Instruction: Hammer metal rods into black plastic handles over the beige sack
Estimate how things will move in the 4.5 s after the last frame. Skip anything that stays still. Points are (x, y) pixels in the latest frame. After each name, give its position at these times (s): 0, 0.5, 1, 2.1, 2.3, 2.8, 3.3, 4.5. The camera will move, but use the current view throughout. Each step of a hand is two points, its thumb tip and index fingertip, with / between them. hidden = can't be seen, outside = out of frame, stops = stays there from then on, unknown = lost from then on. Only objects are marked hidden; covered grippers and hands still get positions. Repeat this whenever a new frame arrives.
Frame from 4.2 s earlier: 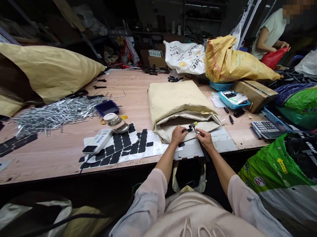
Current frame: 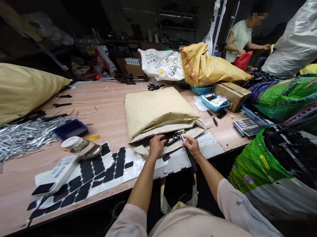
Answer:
black plastic handle: (164, 138) (172, 147) (171, 145) (172, 145) (173, 145) (183, 183) hidden hidden
left hand: (165, 139)/(166, 135) (175, 148)/(174, 144) (174, 147)/(173, 143) (175, 147)/(173, 144) (175, 148)/(174, 144) (184, 183)/(184, 178) (183, 159)/(185, 155) (175, 146)/(175, 142)
right hand: (184, 142)/(181, 136) (185, 142)/(183, 136) (184, 150)/(182, 143) (180, 151)/(178, 144) (183, 150)/(181, 142) (186, 146)/(184, 140) (186, 146)/(184, 139) (185, 150)/(183, 143)

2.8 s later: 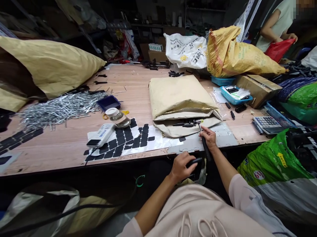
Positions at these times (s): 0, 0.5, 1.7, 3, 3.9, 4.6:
left hand: (196, 162)/(196, 159) (197, 142)/(198, 140) (189, 131)/(189, 128) (192, 141)/(194, 140) (189, 130)/(190, 128) (189, 129)/(190, 126)

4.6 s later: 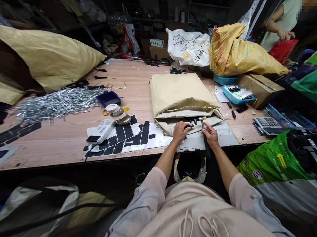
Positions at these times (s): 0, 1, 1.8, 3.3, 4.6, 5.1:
right hand: (203, 129)/(202, 122) (196, 131)/(194, 129) (199, 130)/(196, 128) (204, 128)/(202, 126) (198, 133)/(196, 125) (195, 135)/(192, 128)

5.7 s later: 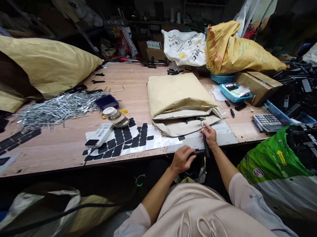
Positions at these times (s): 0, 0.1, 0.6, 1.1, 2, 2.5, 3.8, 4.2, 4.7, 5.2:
black plastic handle: (198, 152) (196, 162) hidden hidden hidden hidden hidden hidden hidden hidden
black plastic handle: hidden hidden hidden hidden hidden hidden hidden (182, 122) (187, 128) (187, 126)
left hand: (194, 155)/(195, 151) (193, 165)/(195, 162) (192, 123)/(190, 123) (188, 130)/(188, 127) (188, 129)/(189, 127) (189, 131)/(190, 129) (186, 117)/(181, 117) (183, 125)/(180, 122) (188, 130)/(189, 126) (188, 128)/(189, 126)
right hand: (202, 129)/(202, 122) (201, 130)/(201, 122) (201, 129)/(201, 122) (200, 130)/(200, 123) (197, 134)/(196, 125) (202, 129)/(202, 122) (200, 130)/(199, 124) (200, 130)/(199, 124) (198, 133)/(197, 125) (197, 132)/(196, 124)

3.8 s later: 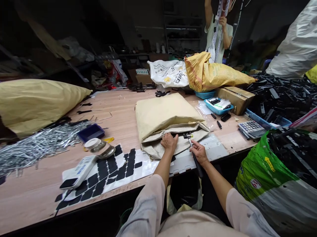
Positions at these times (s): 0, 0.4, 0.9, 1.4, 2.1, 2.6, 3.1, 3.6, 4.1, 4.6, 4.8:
black plastic handle: hidden (173, 141) (178, 146) (178, 145) (177, 145) (190, 186) hidden hidden hidden hidden hidden
left hand: (176, 135)/(171, 136) (174, 143)/(171, 141) (180, 148)/(180, 143) (179, 146)/(180, 144) (178, 146)/(179, 143) (190, 187)/(192, 183) (193, 175)/(194, 171) (173, 140)/(173, 137) (178, 146)/(178, 143) stops

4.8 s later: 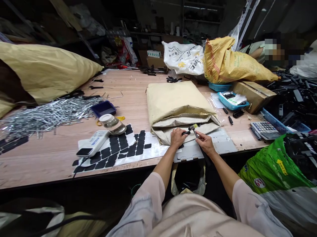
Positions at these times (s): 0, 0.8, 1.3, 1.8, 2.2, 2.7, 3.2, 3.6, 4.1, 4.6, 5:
black plastic handle: (186, 133) (196, 165) hidden hidden hidden hidden hidden hidden hidden hidden hidden
black plastic handle: hidden hidden hidden hidden hidden (186, 125) (180, 128) (180, 126) (183, 129) (183, 128) (182, 132)
left hand: (187, 134)/(187, 132) (195, 167)/(196, 162) (188, 177)/(188, 171) (185, 134)/(186, 136) (193, 121)/(189, 119) (186, 129)/(186, 125) (178, 129)/(181, 129) (179, 126)/(182, 126) (182, 129)/(185, 128) (184, 127)/(185, 127) (180, 125)/(185, 129)
right hand: (196, 139)/(195, 131) (197, 137)/(196, 129) (196, 138)/(195, 130) (200, 135)/(200, 128) stops

